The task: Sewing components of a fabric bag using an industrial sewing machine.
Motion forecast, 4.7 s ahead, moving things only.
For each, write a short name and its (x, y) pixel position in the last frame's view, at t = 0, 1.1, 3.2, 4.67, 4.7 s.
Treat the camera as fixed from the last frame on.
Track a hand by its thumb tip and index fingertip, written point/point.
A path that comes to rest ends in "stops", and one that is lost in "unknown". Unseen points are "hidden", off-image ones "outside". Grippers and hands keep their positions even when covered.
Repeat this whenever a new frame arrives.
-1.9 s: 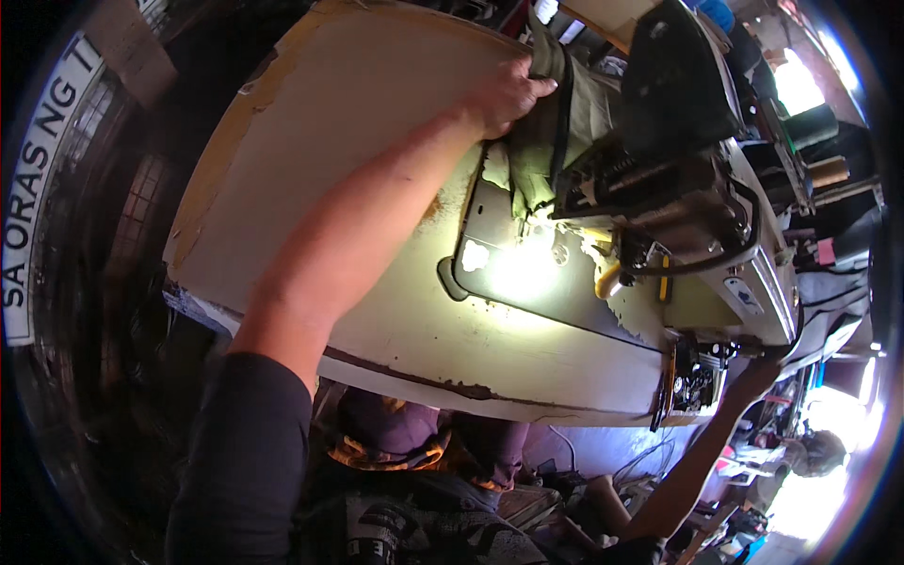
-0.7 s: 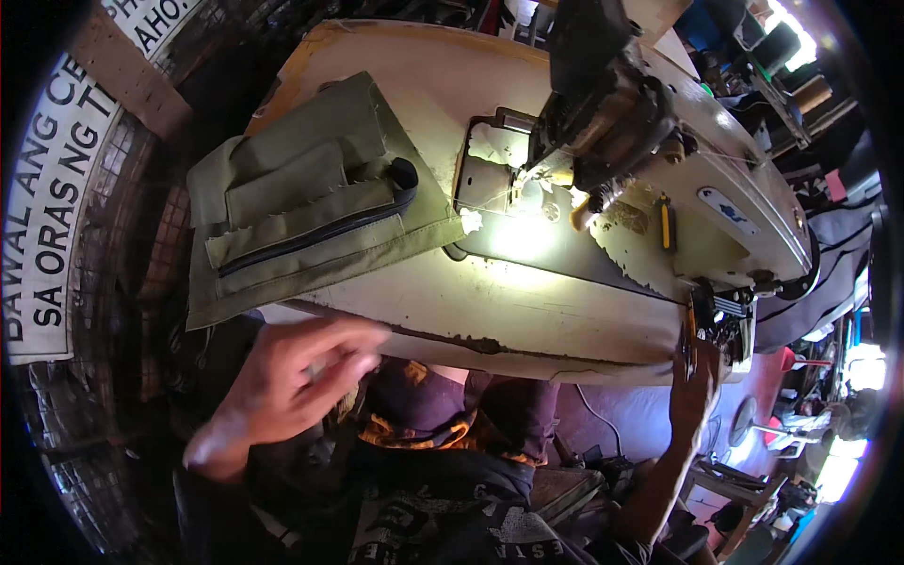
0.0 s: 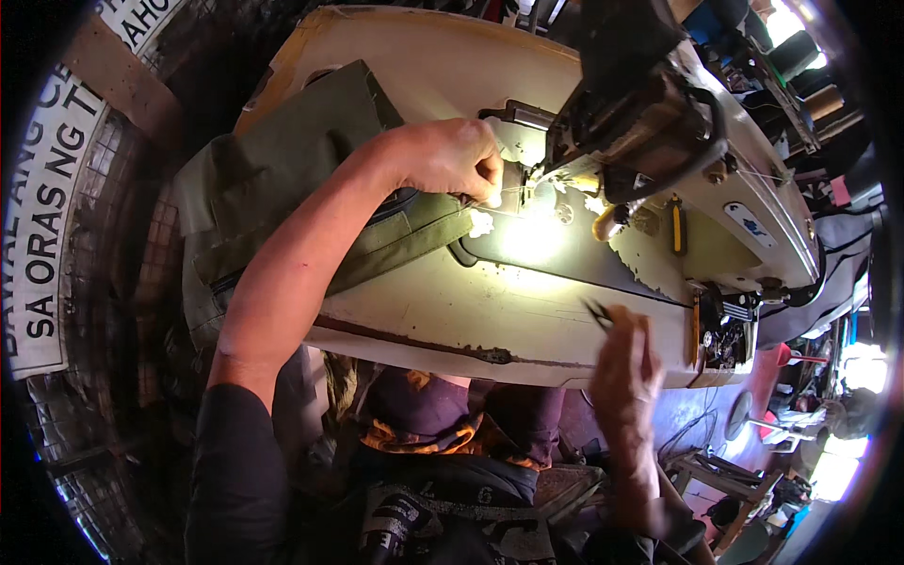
dark thread snips: (600, 316) (668, 317) (674, 313) (688, 306) (687, 307)
left hand: (489, 209)/(482, 199) (489, 225)/(491, 220) (509, 45)/(509, 42) (346, 129)/(341, 123) (345, 123)/(340, 117)
right hand: (613, 337)/(616, 307) (672, 317)/(692, 303) (815, 286)/(824, 274) (684, 326)/(692, 307) (686, 327)/(697, 306)

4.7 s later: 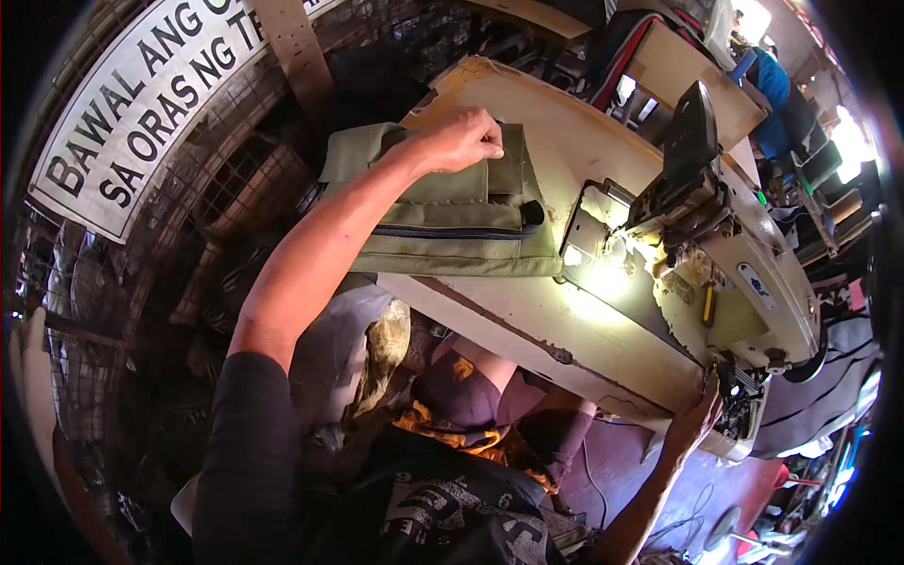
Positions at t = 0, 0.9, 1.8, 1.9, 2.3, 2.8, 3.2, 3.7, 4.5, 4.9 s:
olive fabric bag panel with striped handle: hidden hidden hidden hidden (180, 421) (180, 421) (179, 425) (152, 384) (537, 466) (578, 394)
dark thread snips: (705, 384) (513, 171) (598, 242) (645, 327) hidden hidden hidden hidden (695, 384) (695, 384)
left hand: (497, 157)/(491, 150) (501, 144)/(500, 134) (412, 211)/(429, 208) (340, 326)/(357, 326) (368, 428)/(372, 416) (233, 417)/(221, 411) (215, 423)/(198, 417) (133, 384)/(135, 389) (429, 479)/(468, 454) (586, 276)/(589, 260)
right hand: (701, 393)/(713, 376) (494, 170)/(503, 164) (583, 261)/(596, 238) (638, 330)/(649, 308) (716, 371)/(722, 363) (721, 366)/(727, 359) (719, 369)/(725, 363) (719, 367)/(726, 359) (578, 507)/(593, 479) (671, 360)/(676, 349)

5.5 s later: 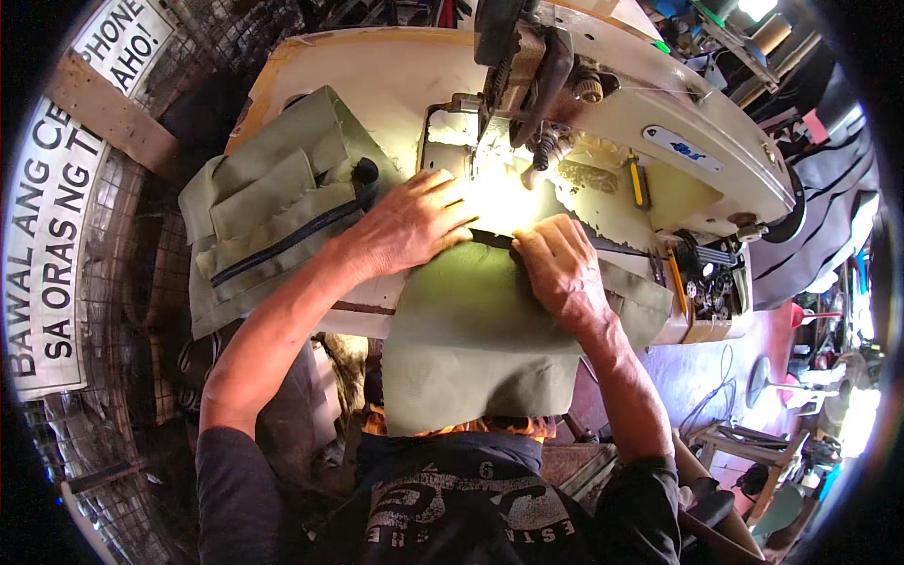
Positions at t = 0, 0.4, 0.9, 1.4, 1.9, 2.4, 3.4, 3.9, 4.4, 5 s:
olive fabric bag panel with striped handle: (487, 325) (485, 295) (474, 286) (475, 287) (477, 284) (474, 283) (518, 304) (510, 307) (514, 311) (494, 310)
left hand: (468, 235)/(474, 212) (471, 196)/(464, 186) (466, 207)/(473, 197) (449, 186)/(464, 167) (448, 194)/(455, 186) (425, 214)/(445, 204) (483, 227)/(503, 201) (495, 233)/(517, 206) (500, 247)/(507, 225) (439, 225)/(461, 199)
right hand: (520, 252)/(522, 237) (512, 220)/(512, 198) (526, 224)/(510, 209) (523, 221)/(505, 202) (527, 223)/(500, 204) (538, 231)/(517, 212) (561, 232)/(552, 209) (560, 239)/(550, 222) (566, 254)/(538, 230) (560, 233)/(553, 208)

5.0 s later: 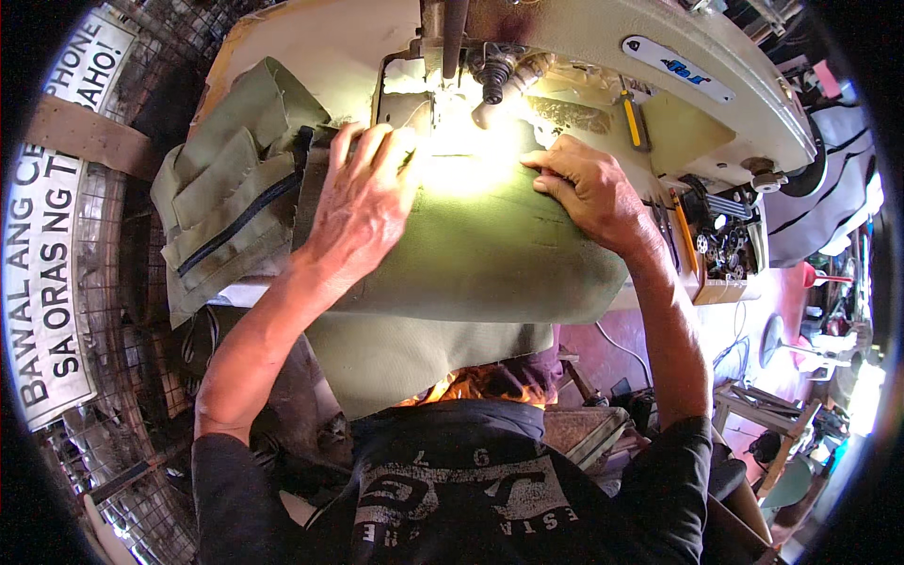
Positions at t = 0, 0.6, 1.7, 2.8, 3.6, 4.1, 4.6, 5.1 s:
left hand: (401, 183)/(424, 152) (471, 183)/(497, 158) (489, 176)/(495, 158) (502, 180)/(519, 164) (531, 160)/(547, 153) (518, 164)/(542, 155) (512, 181)/(531, 158) (516, 186)/(533, 164)
right hand: (544, 181)/(533, 153) (553, 192)/(535, 172) (576, 185)/(568, 164) (609, 194)/(596, 158) (598, 159)/(596, 148) (598, 167)/(591, 160) (599, 193)/(585, 167) (601, 204)/(589, 160)

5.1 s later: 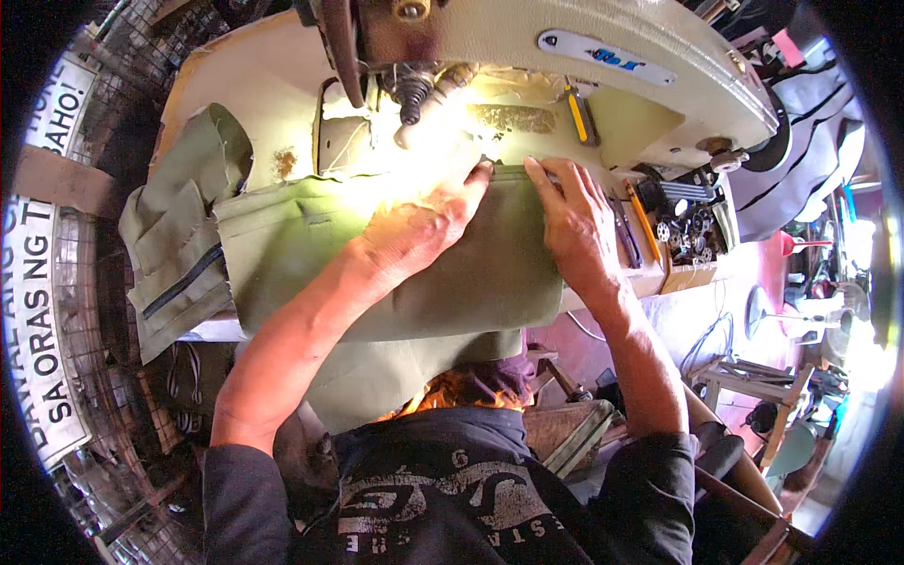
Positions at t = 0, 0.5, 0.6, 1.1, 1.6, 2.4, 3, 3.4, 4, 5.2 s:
olive fabric bag panel with striped handle: (410, 299) (395, 300) (396, 304) (408, 287) (411, 295) (416, 313) (411, 317) (415, 318) (403, 311) (539, 250)
left hand: (462, 196)/(476, 173) (474, 193)/(482, 177) (473, 196)/(484, 168) (418, 180)/(425, 169) (471, 200)/(473, 188) (475, 242)/(495, 220) (427, 248)/(457, 221) (435, 248)/(471, 218) (467, 234)/(476, 225) (396, 240)/(400, 211)
right hand: (551, 204)/(535, 161) (534, 201)/(538, 165) (533, 199)/(540, 165) (535, 180)/(528, 159) (556, 206)/(543, 188) (547, 273)/(543, 226) (539, 234)/(522, 204) (536, 245)/(523, 206) (527, 334)/(552, 303) (659, 270)/(669, 251)

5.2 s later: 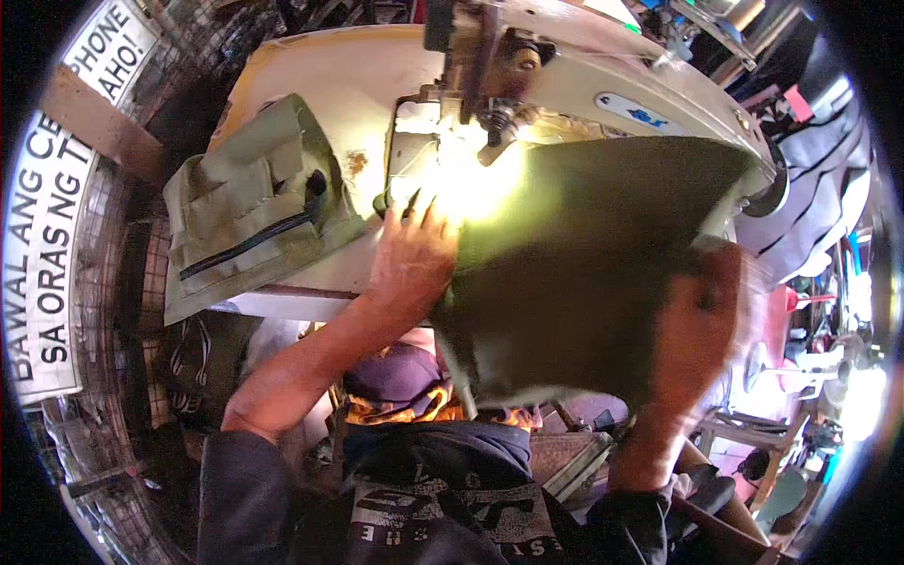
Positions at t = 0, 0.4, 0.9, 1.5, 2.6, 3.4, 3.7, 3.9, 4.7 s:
olive fabric bag panel with striped handle: (572, 268) (504, 297) (510, 272) (502, 279) (494, 280) (490, 283) (496, 284) (498, 276) (510, 259)
left hand: (446, 249)/(452, 224) (441, 231)/(446, 197) (431, 129)/(443, 98) (408, 174)/(422, 135) (426, 208)/(436, 170) (426, 206)/(435, 175) (429, 210)/(435, 174) (436, 213)/(434, 176) (436, 199)/(439, 160)
right hand: (669, 290)/(678, 276) (485, 240)/(473, 209) (469, 240)/(450, 196) (468, 232)/(451, 191) (466, 231)/(451, 188) (468, 229)/(454, 186) (468, 229)/(451, 186) (470, 229)/(451, 186) (585, 298)/(588, 269)

